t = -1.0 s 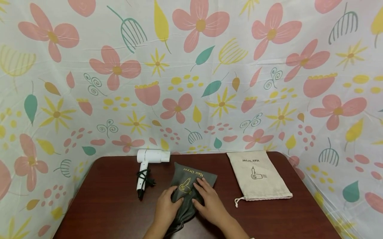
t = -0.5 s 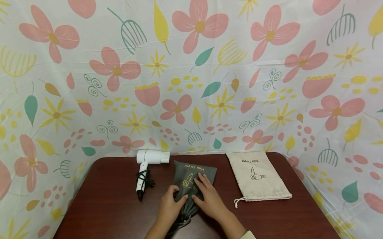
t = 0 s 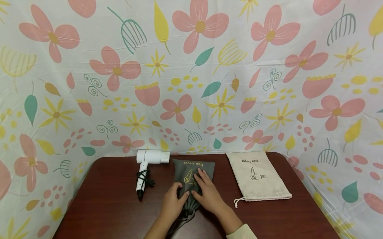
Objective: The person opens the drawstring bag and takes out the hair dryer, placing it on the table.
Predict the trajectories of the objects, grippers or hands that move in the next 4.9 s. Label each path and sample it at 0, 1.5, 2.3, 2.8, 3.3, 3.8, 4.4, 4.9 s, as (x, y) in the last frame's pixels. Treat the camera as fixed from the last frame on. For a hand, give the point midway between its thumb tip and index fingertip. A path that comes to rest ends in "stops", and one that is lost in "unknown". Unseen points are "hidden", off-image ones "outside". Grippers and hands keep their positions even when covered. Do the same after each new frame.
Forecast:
dark gray drawstring bag: (191, 179) (191, 171) stops
left hand: (192, 189) (193, 179) (192, 189) (193, 193) stops
right hand: (199, 183) (200, 172) (204, 181) (201, 192) stops

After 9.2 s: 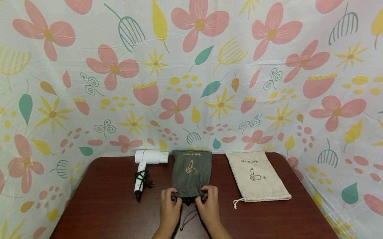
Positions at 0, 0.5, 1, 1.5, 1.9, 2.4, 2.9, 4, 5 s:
left hand: (184, 195) (184, 194) (184, 194) (182, 193) (183, 195) (181, 195) (179, 193) (174, 192) (177, 194)
right hand: (207, 194) (207, 193) (208, 193) (210, 192) (208, 192) (209, 194) (211, 193) (217, 193) (217, 195)

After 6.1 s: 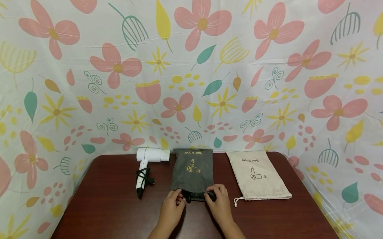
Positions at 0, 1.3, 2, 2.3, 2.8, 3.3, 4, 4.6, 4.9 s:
dark gray drawstring bag: (193, 173) (193, 171) (193, 171) (193, 171) (192, 173) (193, 177) (195, 179) (197, 183) (198, 184)
black hair dryer: (188, 197) (185, 186) (185, 184) (184, 184) (180, 185) (178, 188) (178, 192) (178, 196) (178, 197)
left hand: (189, 194) (191, 182) (190, 179) (189, 179) (187, 179) (189, 181) (189, 186) (192, 190) (192, 192)
right hand: (211, 193) (207, 187) (206, 189) (207, 185) (214, 178) (218, 175) (222, 171) (230, 168) (230, 168)

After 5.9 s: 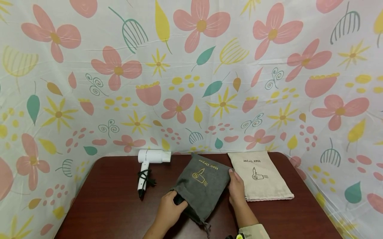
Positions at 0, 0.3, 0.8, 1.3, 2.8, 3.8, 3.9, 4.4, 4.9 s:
dark gray drawstring bag: (202, 185) (203, 185) (204, 185) (204, 185) (210, 184) (212, 184) stops
right hand: (234, 170) (235, 169) (236, 169) (236, 170) (243, 167) (246, 166) stops

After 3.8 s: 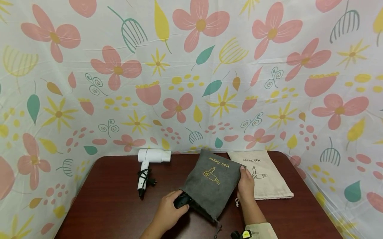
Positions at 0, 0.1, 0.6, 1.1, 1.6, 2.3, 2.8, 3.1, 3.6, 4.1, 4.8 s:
dark gray drawstring bag: (212, 183) (212, 183) (213, 183) (213, 183) (214, 183) (214, 183) (212, 183) (211, 183) (210, 184) (210, 187) (212, 192)
black hair dryer: (183, 200) (183, 200) (182, 200) (182, 201) (182, 201) (181, 201) (180, 202) (178, 202) (177, 204) (177, 206) (179, 209)
left hand: (193, 197) (193, 197) (192, 198) (192, 197) (192, 198) (191, 199) (190, 199) (188, 199) (187, 201) (188, 203) (190, 205)
right hand: (246, 165) (246, 165) (246, 165) (247, 165) (249, 165) (250, 165) (247, 165) (244, 165) (243, 164) (237, 165) (232, 164)

